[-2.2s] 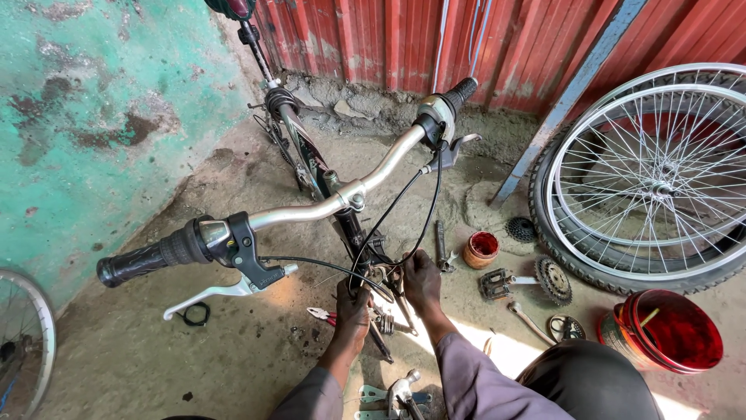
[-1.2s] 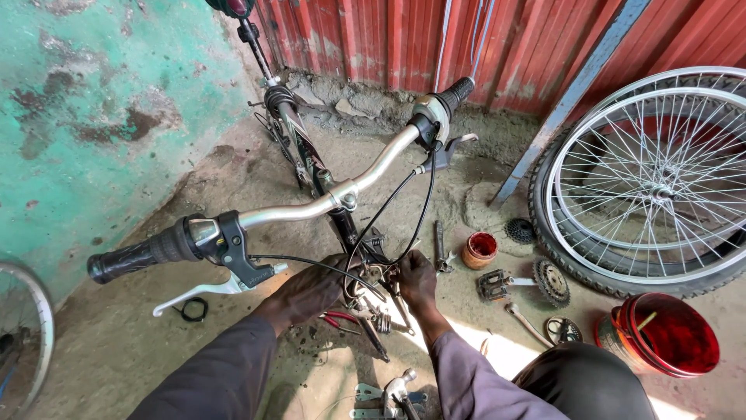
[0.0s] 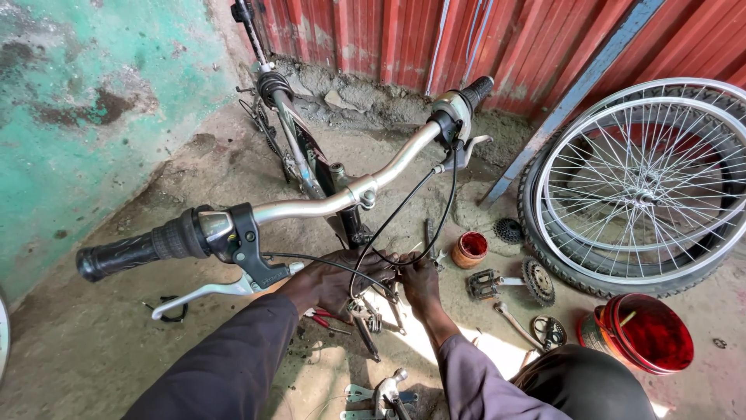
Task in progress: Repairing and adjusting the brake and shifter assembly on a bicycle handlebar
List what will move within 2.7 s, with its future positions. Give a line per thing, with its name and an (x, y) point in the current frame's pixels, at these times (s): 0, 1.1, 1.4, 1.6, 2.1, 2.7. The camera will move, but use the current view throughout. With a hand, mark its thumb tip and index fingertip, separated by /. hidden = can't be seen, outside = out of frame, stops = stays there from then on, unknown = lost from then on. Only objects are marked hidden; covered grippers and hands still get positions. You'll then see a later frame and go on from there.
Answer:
left hand: (337, 299)/(364, 263) (282, 346)/(297, 301) (289, 339)/(301, 298) (288, 337)/(300, 298) (295, 323)/(307, 295) (330, 275)/(339, 266)

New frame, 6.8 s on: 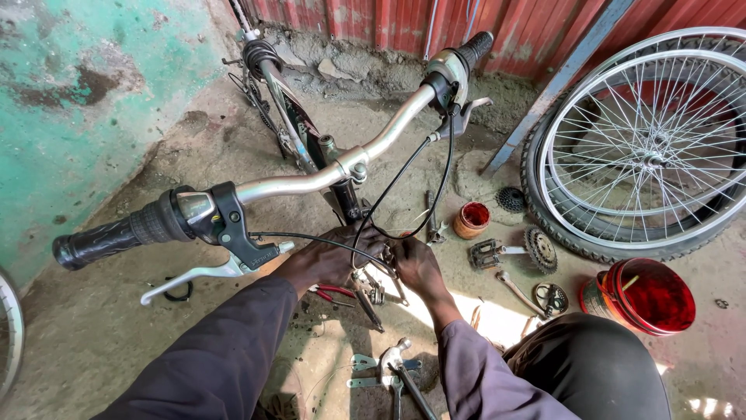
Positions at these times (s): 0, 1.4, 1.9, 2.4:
left hand: (348, 293)/(378, 251) (348, 292)/(378, 251) (347, 256)/(373, 234) (359, 299)/(377, 254)
right hand: (418, 251)/(396, 243) (403, 250)/(396, 243) (409, 246)/(401, 247) (379, 310)/(377, 306)

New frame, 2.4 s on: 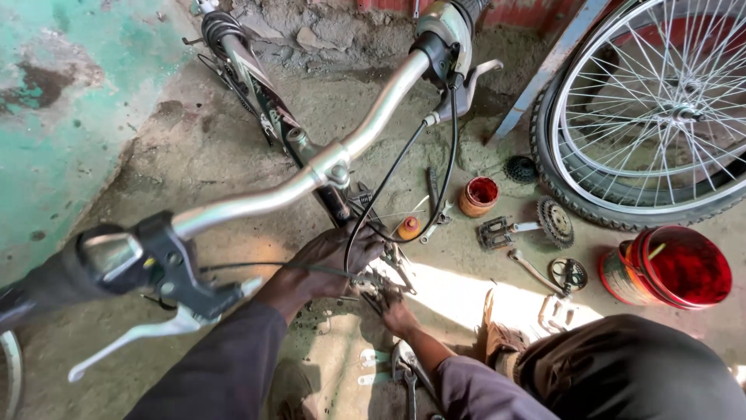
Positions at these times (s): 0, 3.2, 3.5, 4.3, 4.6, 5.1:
black folding hex key multi-tool: (375, 300) (427, 275) (429, 282) (424, 287) (427, 287) (419, 273)
left hand: (355, 299)/(371, 250) (349, 288)/(378, 235) (350, 293)/(379, 237) (346, 269)/(379, 236) (349, 287)/(379, 237) (346, 288)/(370, 245)
right hand: (379, 303)/(377, 297) (427, 238)/(422, 247) (422, 256)/(420, 264) (423, 257)/(416, 264) (423, 256)/(417, 264) (405, 280)/(410, 275)

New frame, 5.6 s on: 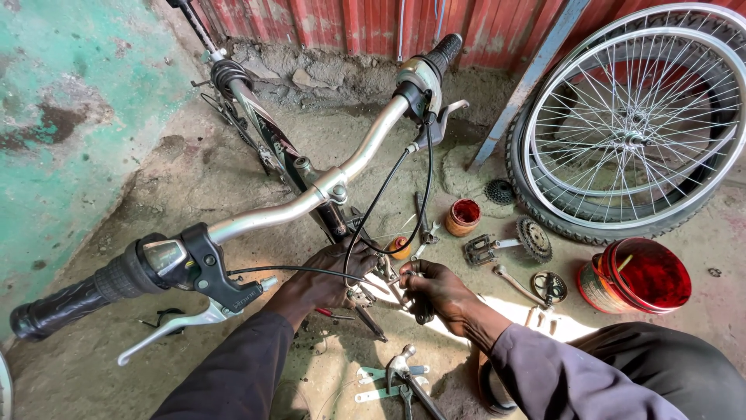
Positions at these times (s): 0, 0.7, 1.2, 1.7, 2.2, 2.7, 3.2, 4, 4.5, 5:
black folding hex key multi-tool: (421, 302) (423, 296) (414, 257) (412, 262) (404, 266) (401, 265) (405, 276) (406, 286) (403, 273) (397, 272)
right hand: (400, 276)/(401, 272) (413, 269)/(421, 261) (426, 228)/(412, 241) (397, 272)/(399, 268) (399, 271)/(401, 267) (403, 269)/(404, 271) (391, 285)/(405, 260) (390, 276)/(389, 278) (387, 276)/(406, 265) (397, 285)/(406, 272)

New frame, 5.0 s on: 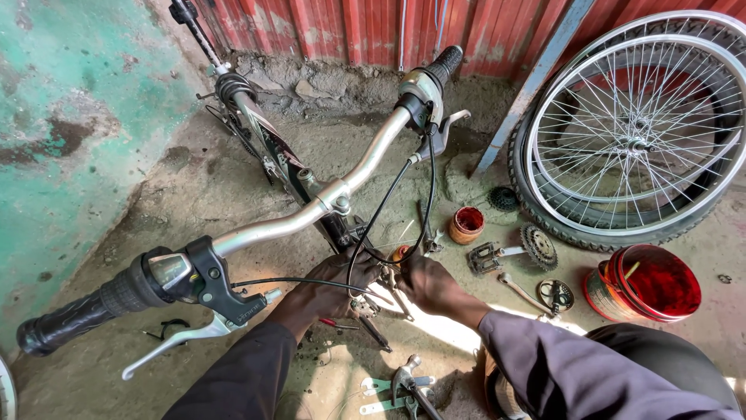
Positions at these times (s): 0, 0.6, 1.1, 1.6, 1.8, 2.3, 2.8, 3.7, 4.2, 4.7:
black folding hex key multi-tool: (404, 276) (415, 267) (418, 290) (408, 273) (408, 276) (406, 279) (411, 289) (400, 273) (413, 282) (421, 273)
left hand: (349, 309)/(366, 272) (355, 305)/(371, 269) (357, 306)/(372, 268) (356, 306)/(374, 265) (356, 305)/(374, 263) (353, 304)/(372, 265) (353, 304)/(374, 265) (355, 305)/(372, 266) (358, 289)/(373, 259) (340, 255)/(357, 254)
right hand: (405, 289)/(413, 276) (400, 274)/(410, 283) (408, 260)/(405, 282) (399, 290)/(407, 271) (406, 291)/(411, 269) (411, 286)/(415, 289) (398, 265)/(396, 279) (398, 294)/(407, 279) (399, 287)/(402, 285) (402, 275)/(404, 269)

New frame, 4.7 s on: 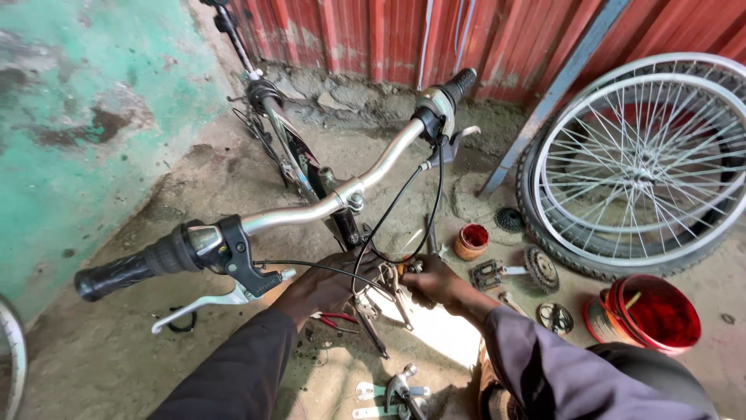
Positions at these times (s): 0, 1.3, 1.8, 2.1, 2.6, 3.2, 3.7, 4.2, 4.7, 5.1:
black bicycle frame with silver handlebar: (349, 198) (325, 220) (352, 207) (357, 218) (359, 216) (335, 223) stops
black folding hex key multi-tool: (418, 280) (447, 165) (491, 180) (492, 191) (401, 212) (310, 234) (320, 239) stops
left hand: (343, 256)/(359, 256) (234, 254)/(279, 219) (357, 310)/(339, 324) (351, 216)/(335, 208) (392, 260)/(362, 198) (333, 245)/(317, 218) (338, 251)/(326, 228) (337, 252)/(322, 231) stops
right hand: (400, 281)/(403, 276) (458, 124)/(455, 133) (500, 148)/(488, 152) (523, 145)/(500, 160) (400, 174)/(398, 173) (500, 185)/(497, 99) (482, 140)/(482, 98) (486, 149)/(489, 102) (488, 176)/(482, 92) (489, 146)/(482, 91)

